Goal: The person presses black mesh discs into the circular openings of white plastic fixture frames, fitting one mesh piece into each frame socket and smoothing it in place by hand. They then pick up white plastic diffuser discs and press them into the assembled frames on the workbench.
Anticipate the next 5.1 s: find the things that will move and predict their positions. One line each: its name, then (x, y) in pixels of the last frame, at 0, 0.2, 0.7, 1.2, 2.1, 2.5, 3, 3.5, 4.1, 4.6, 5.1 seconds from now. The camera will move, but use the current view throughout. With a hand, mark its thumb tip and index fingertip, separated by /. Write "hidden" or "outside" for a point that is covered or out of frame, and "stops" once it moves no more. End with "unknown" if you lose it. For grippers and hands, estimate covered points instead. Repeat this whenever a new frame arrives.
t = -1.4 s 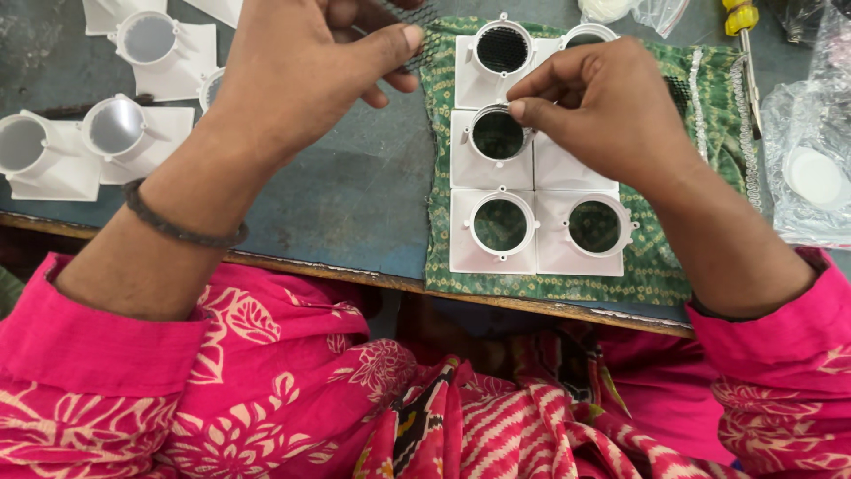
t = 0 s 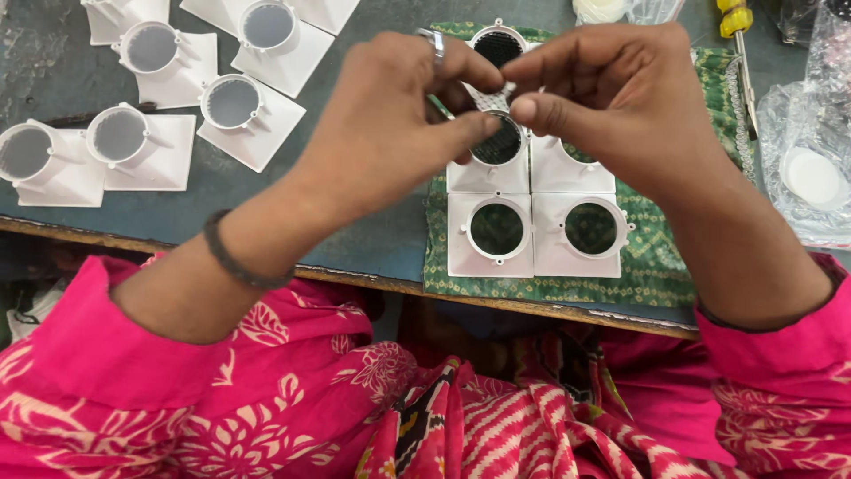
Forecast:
black mesh disc: (489, 101) (519, 130) (511, 216) (496, 223) (489, 221) (488, 219) (491, 219) stops
left hand: (486, 124)/(491, 88) (482, 143)/(499, 98) (430, 183)/(464, 128) (472, 268)/(495, 177) (467, 263)/(488, 179) (465, 261)/(480, 176) (473, 245)/(480, 183) (476, 228)/(480, 184) (462, 208)/(476, 182) (472, 235)/(471, 187) (470, 235)/(471, 184)
right hand: (522, 109)/(517, 79) (540, 117)/(537, 95) (526, 198)/(528, 196) (511, 203)/(513, 202) (502, 209)/(506, 193) (503, 204)/(502, 186) (580, 97)/(585, 81) (555, 139)/(546, 119) (579, 218)/(506, 206) (554, 215)/(508, 207) (527, 228)/(504, 212)

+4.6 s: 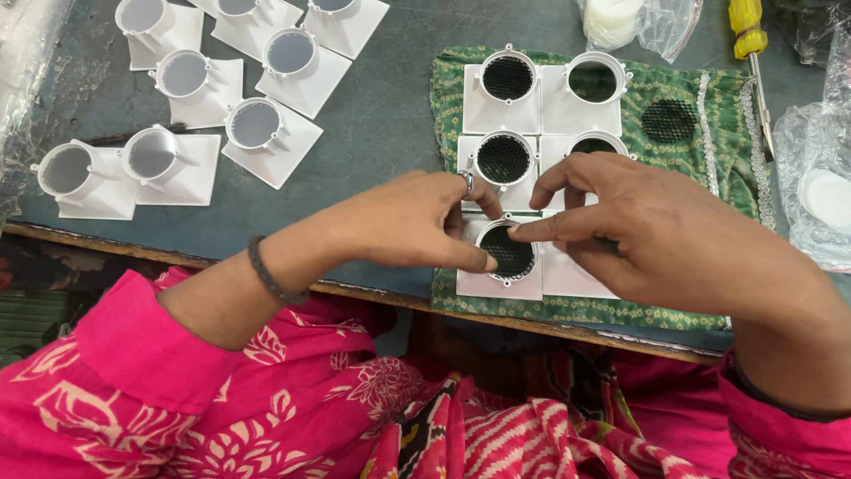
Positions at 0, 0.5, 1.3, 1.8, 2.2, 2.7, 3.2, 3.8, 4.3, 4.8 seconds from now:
black mesh disc: (668, 122) (668, 122) (668, 122) (668, 122) (668, 122) (634, 191) (606, 247) stops
left hand: (486, 268)/(489, 218) (485, 268)/(490, 215) (503, 264)/(483, 219) (505, 265)/(487, 223) (505, 256)/(483, 215) (504, 196)/(490, 165) (566, 296)/(581, 221) (568, 290)/(573, 224) stops
right hand: (569, 251)/(523, 241) (541, 264)/(519, 247) (528, 257)/(515, 215) (599, 294)/(532, 275) (609, 269)/(555, 253) (672, 131)/(683, 87) (630, 235)/(629, 213) (634, 238)/(634, 223) stops

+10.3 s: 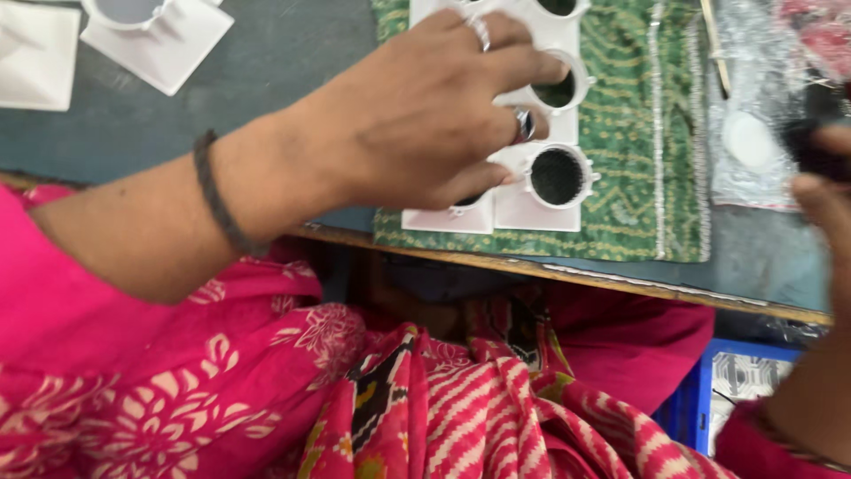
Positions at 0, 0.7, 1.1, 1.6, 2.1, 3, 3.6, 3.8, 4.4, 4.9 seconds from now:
black mesh disc: hidden hidden (705, 170) (575, 52) (545, 83) (537, 85) (543, 82) (548, 79) stops
left hand: (501, 184)/(532, 137) (493, 184)/(535, 132) (502, 161)/(529, 101) (508, 136)/(508, 78) (503, 146)/(506, 87) (499, 142)/(503, 88) (519, 167)/(523, 87) (522, 168)/(526, 87) (532, 167)/(536, 75) (529, 172)/(533, 89)

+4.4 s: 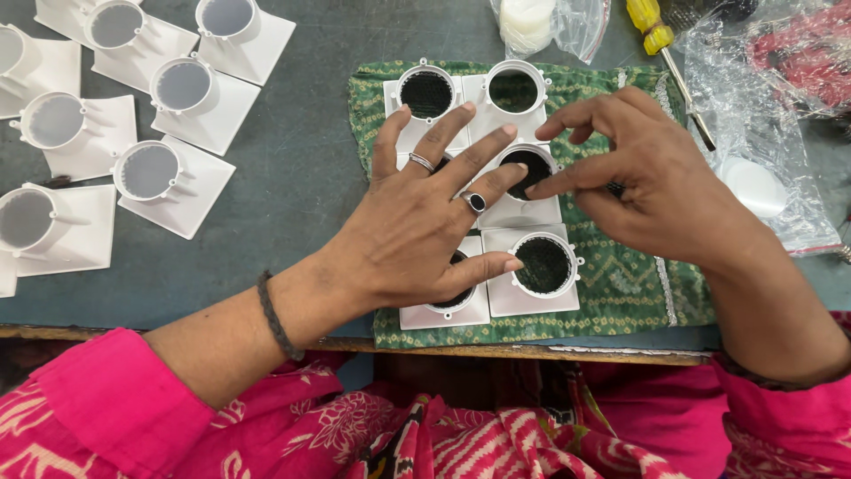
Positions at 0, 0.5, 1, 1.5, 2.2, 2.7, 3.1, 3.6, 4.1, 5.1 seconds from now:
left hand: (521, 266)/(513, 172) (519, 269)/(513, 185) (516, 274)/(517, 201) (519, 279)/(518, 199) (521, 253)/(516, 166) (504, 168)/(512, 134) (485, 208)/(498, 147) (480, 211)/(495, 152) (481, 216)/(500, 154) (494, 233)/(500, 190)
right hand: (586, 188)/(536, 192) (590, 191)/(537, 189) (574, 169)/(548, 154) (558, 172)/(544, 145) (542, 206)/(529, 158) (547, 169)/(541, 155) (543, 154)/(537, 140) (538, 158)/(533, 145) (528, 162)/(531, 150) (580, 127)/(564, 112)

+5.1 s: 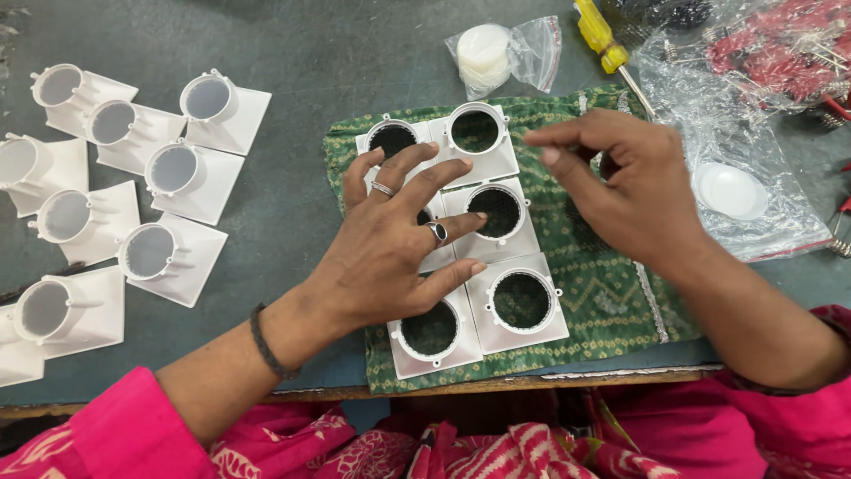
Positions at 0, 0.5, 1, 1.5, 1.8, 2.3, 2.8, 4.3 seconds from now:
black mesh disc: hidden hidden hidden (592, 207) (587, 188) (523, 200) (500, 189) (489, 181)
left hand: (475, 270)/(476, 227) (481, 271)/(478, 227) (480, 272)/(477, 227) (485, 265)/(480, 190) (496, 264)/(497, 210) (510, 244)/(526, 217) (490, 201)/(491, 180) (455, 187)/(466, 172)
right hand: (546, 159)/(528, 146) (551, 209)/(505, 194) (602, 166)/(557, 151) (599, 212)/(584, 166) (592, 194)/(572, 162) (553, 184)/(527, 171) (528, 191)/(513, 164) (518, 188)/(503, 154)

